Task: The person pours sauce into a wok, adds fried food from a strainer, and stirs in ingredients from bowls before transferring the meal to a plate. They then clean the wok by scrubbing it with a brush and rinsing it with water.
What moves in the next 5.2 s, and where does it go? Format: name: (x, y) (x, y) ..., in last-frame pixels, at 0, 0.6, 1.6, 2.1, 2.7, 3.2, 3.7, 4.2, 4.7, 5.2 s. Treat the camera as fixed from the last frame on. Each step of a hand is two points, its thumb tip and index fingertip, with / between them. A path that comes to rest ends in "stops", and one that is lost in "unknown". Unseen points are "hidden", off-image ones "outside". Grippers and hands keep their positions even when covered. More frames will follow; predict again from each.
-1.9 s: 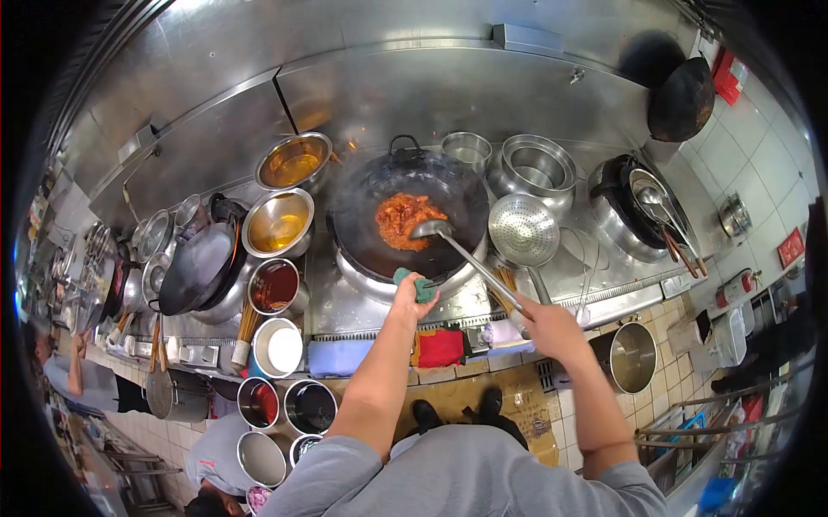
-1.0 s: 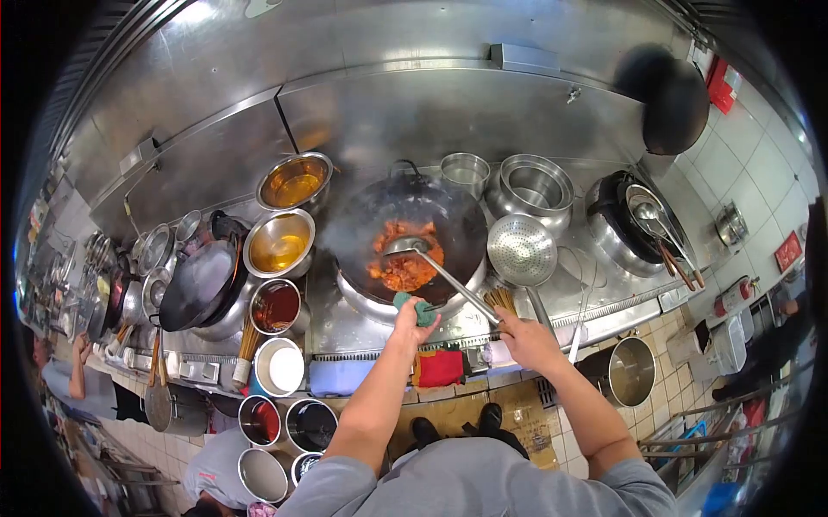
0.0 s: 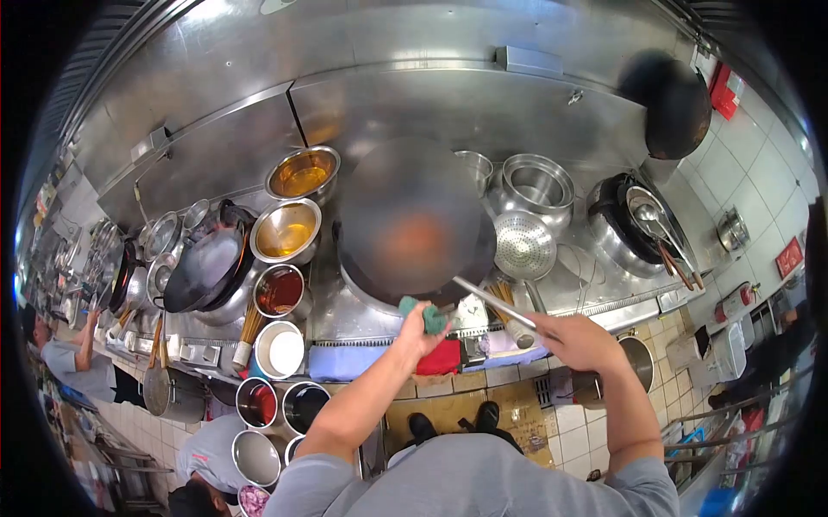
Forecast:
long steel ladle with wooden grip: (481, 293) (461, 261) (475, 293) (456, 258) (466, 301) (479, 287) (477, 304) (457, 272) (459, 273) (498, 253)
green cloth: (426, 314) (437, 342) (427, 316) (435, 342) (420, 294) (429, 326) (427, 327) (427, 326) (428, 327) (429, 310)
fried food pieces in red sauce: (414, 238) (409, 214) (409, 241) (408, 201) (407, 230) (409, 242) (411, 255) (407, 222) (412, 232) (409, 249)
left hand: (430, 304)/(434, 306) (440, 328)/(442, 332) (430, 301)/(434, 307) (438, 324)/(441, 329) (424, 285)/(428, 289) (431, 315)/(434, 316) (431, 308)/(434, 312) (431, 315)/(435, 319) (433, 315)/(436, 318) (432, 293)/(437, 298)
right hand: (546, 343)/(530, 311) (521, 321)/(509, 296) (551, 343)/(537, 315) (511, 318)/(502, 295) (534, 373)/(523, 343) (515, 327)/(503, 302) (559, 355)/(544, 333) (516, 330)/(506, 306) (513, 327)/(502, 306) (551, 305)/(548, 282)

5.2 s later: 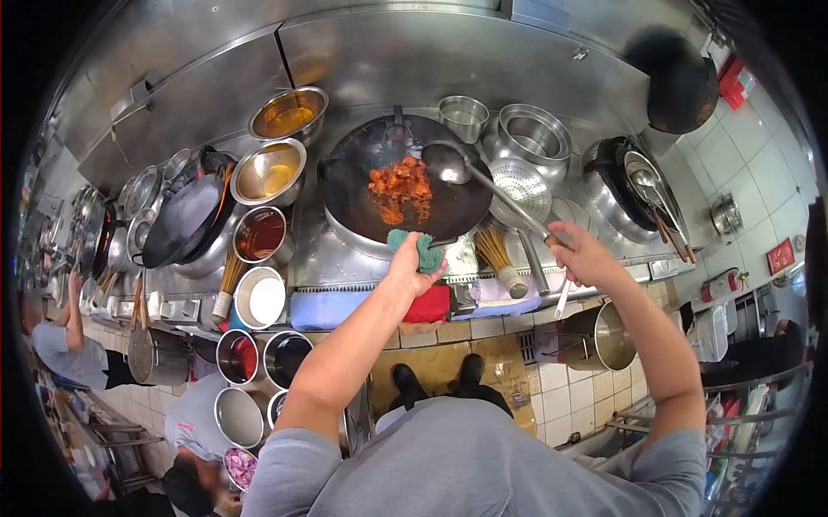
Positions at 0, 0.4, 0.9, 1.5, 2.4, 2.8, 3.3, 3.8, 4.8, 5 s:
black two-handled wok: (408, 182) (419, 185) (414, 189) (413, 197) (423, 199) (558, 280) (627, 450) (620, 452) (608, 447) (607, 453)
long steel ladle with wooden grip: (498, 193) (484, 212) (474, 200) (453, 254) (477, 294) (590, 393) outside outside outside outside
green cloth: (420, 251) (421, 280) (422, 277) (413, 286) (411, 284) (476, 366) (572, 450) (585, 428) (582, 411) (582, 417)
fried food pieces in red sauce: (401, 185) (425, 161) (432, 141) (429, 178) (442, 222) (553, 280) (650, 477) outside outside outside
left hand: (423, 233)/(429, 238) (435, 273)/(426, 270) (425, 261)/(428, 263) (420, 273)/(422, 276) (418, 275)/(418, 278) (485, 364)/(483, 366) (579, 449)/(575, 453) (589, 432)/(585, 433) (587, 418)/(579, 417) (587, 424)/(580, 423)
right hand: (553, 252)/(549, 228) (522, 235)/(522, 237) (505, 296)/(502, 277) (479, 347)/(469, 331) (490, 368)/(481, 352) (578, 478)/(571, 455) outside outside outside outside

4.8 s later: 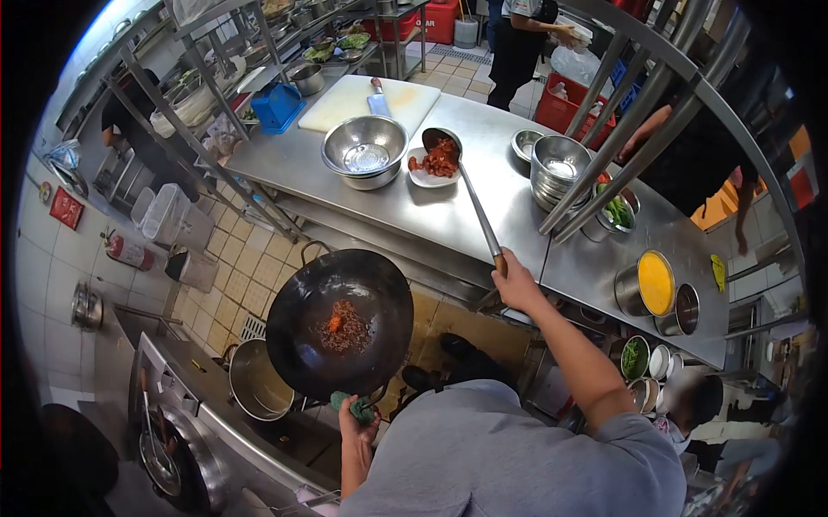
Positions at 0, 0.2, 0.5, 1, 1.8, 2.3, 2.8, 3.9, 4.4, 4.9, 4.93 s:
black two-handled wok: (340, 323) (345, 317) (352, 314) (353, 311) (353, 308) (351, 302) (345, 326) (347, 335) (357, 333) (359, 322) (358, 320)
long steel ladle with wooden grip: (474, 200) (475, 196) (486, 187) (490, 183) (479, 183) (471, 219) (379, 289) (471, 195) (484, 187) (484, 196) (484, 196)
green cloth: (354, 407) (358, 403) (363, 397) (362, 395) (365, 389) (363, 379) (360, 404) (364, 407) (369, 399) (371, 389) (371, 390)
left hand: (353, 395)/(359, 397) (357, 391)/(362, 391) (362, 385)/(366, 386) (362, 383)/(368, 387) (365, 377)/(371, 379) (362, 368)/(370, 372) (361, 394)/(365, 395) (362, 395)/(369, 395) (369, 388)/(375, 389) (369, 376)/(375, 378) (368, 376)/(375, 379)
right hand: (495, 273)/(503, 250) (495, 272)/(505, 246) (501, 261)/(505, 242) (514, 252)/(510, 242) (508, 267)/(512, 239) (524, 309)/(504, 292) (442, 336)/(431, 310) (509, 285)/(514, 249) (513, 270)/(517, 242) (510, 281)/(512, 259) (510, 281)/(511, 260)

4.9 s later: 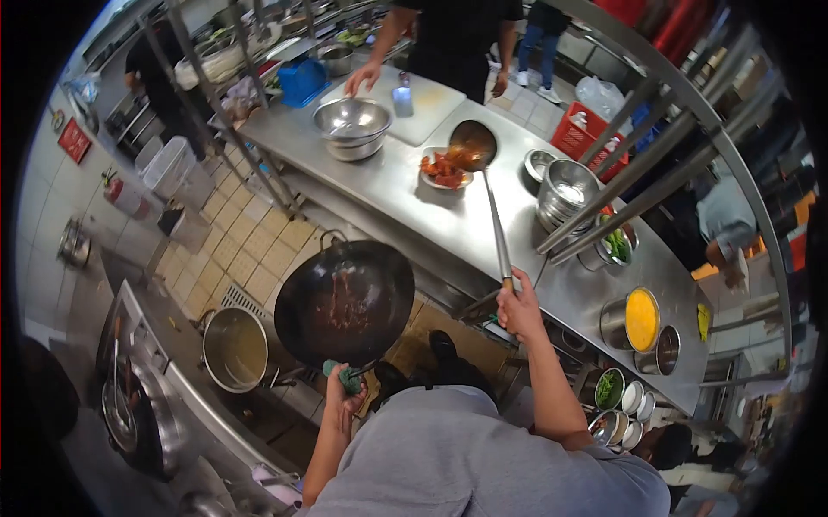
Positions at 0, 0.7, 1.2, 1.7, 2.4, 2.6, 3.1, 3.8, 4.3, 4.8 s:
black two-handled wok: (344, 305) (338, 300) (342, 306) (344, 304) (347, 324) (344, 327) (327, 331) (333, 332) (342, 330) (329, 333)
long steel ladle with wooden grip: (493, 204) (357, 294) (357, 330) (353, 341) (369, 337) (370, 360) (383, 328) (385, 299) (362, 346) (489, 196)
green cloth: (345, 377) (337, 381) (337, 376) (349, 363) (339, 386) (339, 382) (318, 399) (320, 407) (334, 391) (351, 397)
left hand: (345, 363)/(351, 367) (339, 371)/(342, 374) (338, 366)/(342, 369) (349, 353)/(349, 355) (343, 378)/(342, 380) (342, 373)/(341, 376) (322, 391)/(323, 392) (323, 397)/(325, 400) (337, 379)/(338, 384) (347, 384)/(353, 387)
right hand: (503, 291)/(508, 271) (409, 342)/(405, 319) (420, 366)/(413, 342) (414, 371)/(406, 363) (415, 372)/(410, 354) (445, 378)/(430, 380) (427, 368)/(422, 352) (431, 350)/(426, 331) (445, 375)/(425, 372) (527, 282)/(530, 248)

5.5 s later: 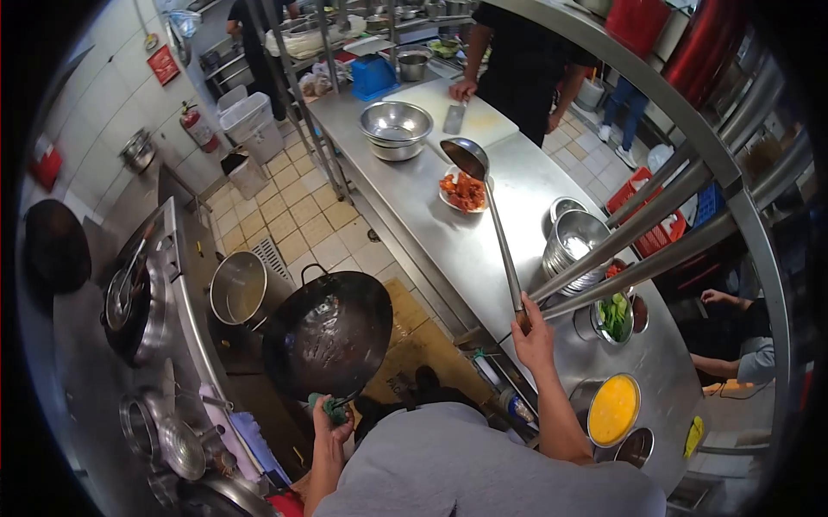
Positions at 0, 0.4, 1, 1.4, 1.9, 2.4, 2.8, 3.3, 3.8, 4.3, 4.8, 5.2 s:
black two-handled wok: (327, 336) (292, 339) (179, 448) outside outside outside outside outside outside outside stops
long steel ladle with wooden grip: (495, 222) (486, 248) (196, 352) (135, 471) (149, 478) (154, 465) (156, 475) (122, 447) (134, 442) (133, 494) outside outside
green cloth: (330, 408) (291, 442) outside outside outside (362, 488) (386, 449) (363, 498) outside outside outside outside
left hand: (327, 395)/(335, 397) (285, 430)/(299, 433) (226, 516)/(232, 513) outside outside (348, 482)/(365, 483) (376, 441)/(398, 447) (356, 490)/(358, 493) outside outside outside outside
right hand: (516, 324)/(526, 293) (492, 311)/(495, 296) (295, 406)/(279, 404) (179, 461)/(174, 454) (144, 449)/(142, 450) (153, 442)/(154, 439) (155, 458)/(158, 457) (142, 440)/(141, 436) (127, 437)/(127, 434) (126, 483)/(136, 493) (192, 505)/(197, 513) outside

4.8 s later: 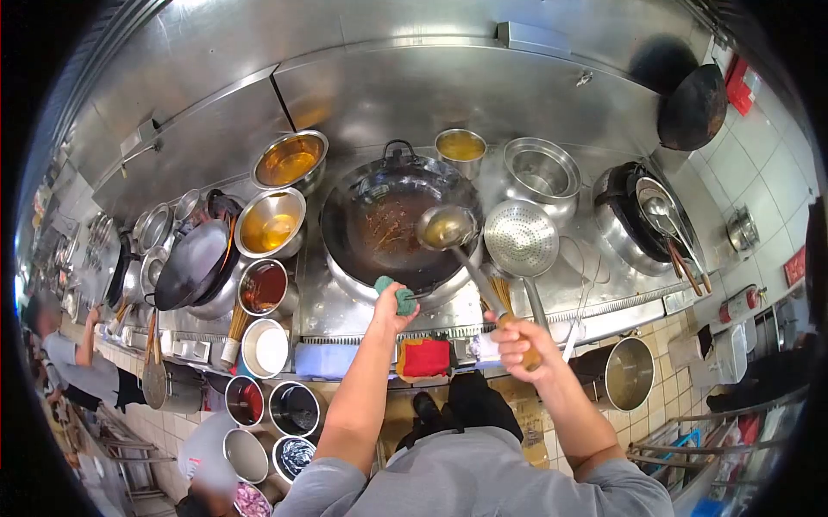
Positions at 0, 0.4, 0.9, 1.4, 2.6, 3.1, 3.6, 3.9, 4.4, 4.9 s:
long steel ladle with wooden grip: (476, 277) (441, 284) (523, 251) (541, 292) (537, 303) stops
green cloth: (399, 296) (393, 295) (382, 349) (401, 337) (439, 339) (434, 339) (432, 326) (434, 324) (436, 311) (425, 323)
left hand: (402, 285)/(403, 288) (396, 281)/(399, 288) (359, 330)/(404, 333) (379, 318)/(422, 318) (419, 323)/(430, 322) (420, 334)/(420, 317) (418, 327)/(417, 304) (419, 329)/(417, 303) (420, 327)/(414, 295) (408, 321)/(405, 303)
right hand: (513, 318)/(497, 313) (467, 329)/(454, 324) (541, 345)/(548, 314) (555, 365)/(562, 340) (444, 334)/(453, 313) (453, 352)/(460, 299) (450, 346)/(457, 295) (455, 339)/(459, 291) (450, 306)/(467, 271) (460, 321)/(457, 284)

